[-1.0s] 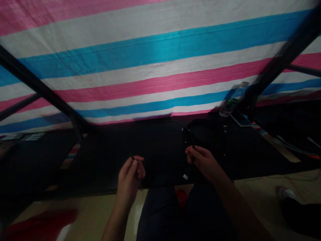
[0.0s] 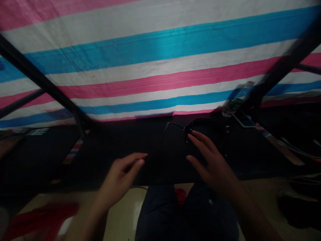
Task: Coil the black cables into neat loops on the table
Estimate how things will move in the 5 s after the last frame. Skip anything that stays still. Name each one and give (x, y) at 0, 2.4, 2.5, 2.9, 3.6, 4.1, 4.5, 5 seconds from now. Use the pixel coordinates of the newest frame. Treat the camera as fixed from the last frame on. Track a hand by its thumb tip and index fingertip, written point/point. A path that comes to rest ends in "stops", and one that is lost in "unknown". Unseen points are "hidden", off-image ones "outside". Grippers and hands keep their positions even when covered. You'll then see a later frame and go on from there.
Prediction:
black cable: (168, 125) (174, 142) (176, 143) (171, 147) (142, 111) (140, 193) (157, 162) (170, 147)
left hand: (144, 161)/(148, 157) (113, 152)/(108, 155) (98, 150)/(95, 152) (81, 161)/(76, 164) (143, 153)/(147, 156) (170, 174)/(174, 158) unknown
right hand: (190, 155)/(187, 137) (236, 138)/(244, 144) (249, 137)/(260, 143) unknown

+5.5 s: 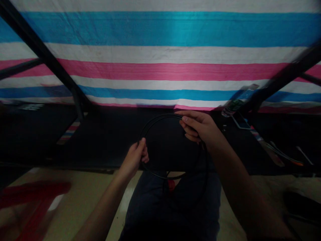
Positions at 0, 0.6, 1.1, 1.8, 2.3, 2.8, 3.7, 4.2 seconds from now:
black cable: (173, 151) (174, 185) (162, 187) (152, 152) (157, 156) (157, 152) (157, 158) (154, 151)
left hand: (146, 137)/(143, 149) (181, 187)/(178, 192) (142, 174)/(142, 170) (137, 118)/(142, 125) (138, 123)/(142, 134) (138, 132)/(140, 137) (142, 136)/(143, 133) (140, 130)/(140, 126)
right hand: (180, 119)/(176, 116) (159, 151)/(158, 138) (175, 146)/(168, 131) (170, 130)/(171, 138) (171, 132)/(173, 134) (172, 133)/(172, 130) (173, 128)/(171, 138) (173, 131)/(174, 132)

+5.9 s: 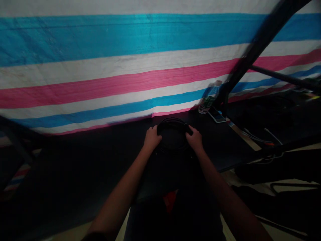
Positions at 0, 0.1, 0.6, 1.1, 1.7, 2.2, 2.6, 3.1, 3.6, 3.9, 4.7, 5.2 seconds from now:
black cable: (173, 134) (166, 136) (145, 151) (145, 150) (144, 154) (145, 153) (145, 154) (143, 153) (143, 147) (142, 146) (144, 153) (147, 155)
bundle of coiled black cables: (173, 138) (166, 141) (145, 155) (145, 155) (144, 159) stops
left hand: (160, 135)/(160, 127) (154, 135)/(153, 129) (120, 142)/(123, 143) (128, 136)/(128, 134) (138, 143)/(136, 143) (134, 142)/(134, 141) (130, 135)/(130, 139) (130, 134)/(132, 139) (128, 133)/(129, 138) (127, 133)/(129, 133) (137, 142)/(137, 135) (138, 143)/(137, 138)
right hand: (187, 132)/(187, 125) (181, 134)/(180, 127) (162, 136)/(163, 132) (159, 122)/(155, 123) (149, 142)/(145, 139) (150, 135)/(150, 131) (154, 132)/(154, 132) (149, 135)/(148, 133) (151, 130)/(150, 129) (152, 130)/(150, 125) (150, 137)/(146, 134) (152, 140)/(148, 136)

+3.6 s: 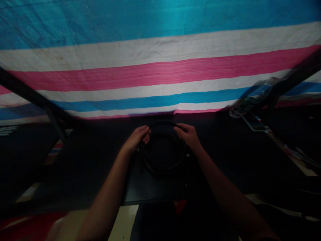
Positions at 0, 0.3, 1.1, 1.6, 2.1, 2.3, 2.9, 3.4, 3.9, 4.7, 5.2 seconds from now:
black cable: (163, 145) (162, 143) (163, 151) (164, 153) (164, 152) (163, 153) (163, 150) (164, 150) (164, 148) (163, 147) (163, 145)
left hand: (150, 128)/(150, 133) (149, 128)/(151, 128) (156, 138)/(157, 130) (157, 139)/(156, 133) (155, 137)/(154, 135) (153, 139)/(151, 137) (153, 138)/(150, 134) (151, 138)/(151, 135) (150, 130)/(149, 129) (150, 133)/(151, 128) (150, 134)/(152, 128)
right hand: (175, 128)/(172, 127) (175, 129)/(172, 122) (171, 136)/(166, 131) (172, 139)/(167, 133) (170, 137)/(169, 136) (170, 138)/(170, 135) (172, 133)/(172, 130) (178, 138)/(182, 138) (185, 131)/(188, 136) (186, 142)/(186, 142) (185, 134)/(187, 137)

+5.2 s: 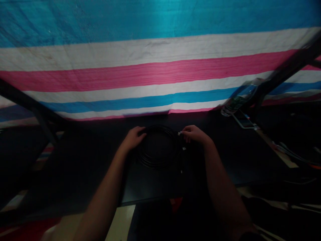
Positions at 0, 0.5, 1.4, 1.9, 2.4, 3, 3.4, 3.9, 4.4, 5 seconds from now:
black cable: (159, 145) (159, 145) (158, 143) (159, 140) (159, 144) (141, 196) (148, 190) (155, 188) (160, 188) (158, 172)
left hand: (145, 134)/(147, 128) (145, 132)/(144, 130) (145, 132)/(144, 131) (144, 131)/(147, 132) (134, 133)/(136, 141) (112, 220)/(123, 199) (140, 205)/(142, 189) (106, 214)/(113, 206) (97, 224)/(98, 229) (132, 192)/(138, 177)
right hand: (180, 133)/(182, 136) (176, 126)/(175, 126) (169, 131)/(170, 132) (172, 124)/(172, 124) (179, 127)/(171, 131) (180, 180)/(172, 178) (167, 188)/(160, 188) (198, 176)/(193, 176) (208, 166)/(205, 167) (191, 173)/(175, 166)

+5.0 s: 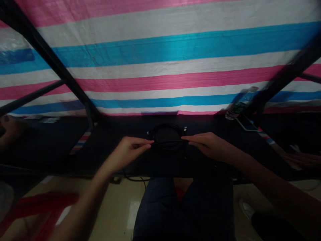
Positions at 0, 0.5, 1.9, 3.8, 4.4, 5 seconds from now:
black cable: (168, 141) (171, 145) (163, 166) (164, 159) (166, 146) (166, 157)
left hand: (151, 148)/(154, 143) (131, 149)/(133, 146) (140, 166)/(144, 169) (141, 159)/(144, 163) (129, 150)/(132, 150) (139, 157)/(142, 158)
right hand: (191, 145)/(180, 141) (213, 146)/(210, 148) (194, 170)/(182, 169) unknown

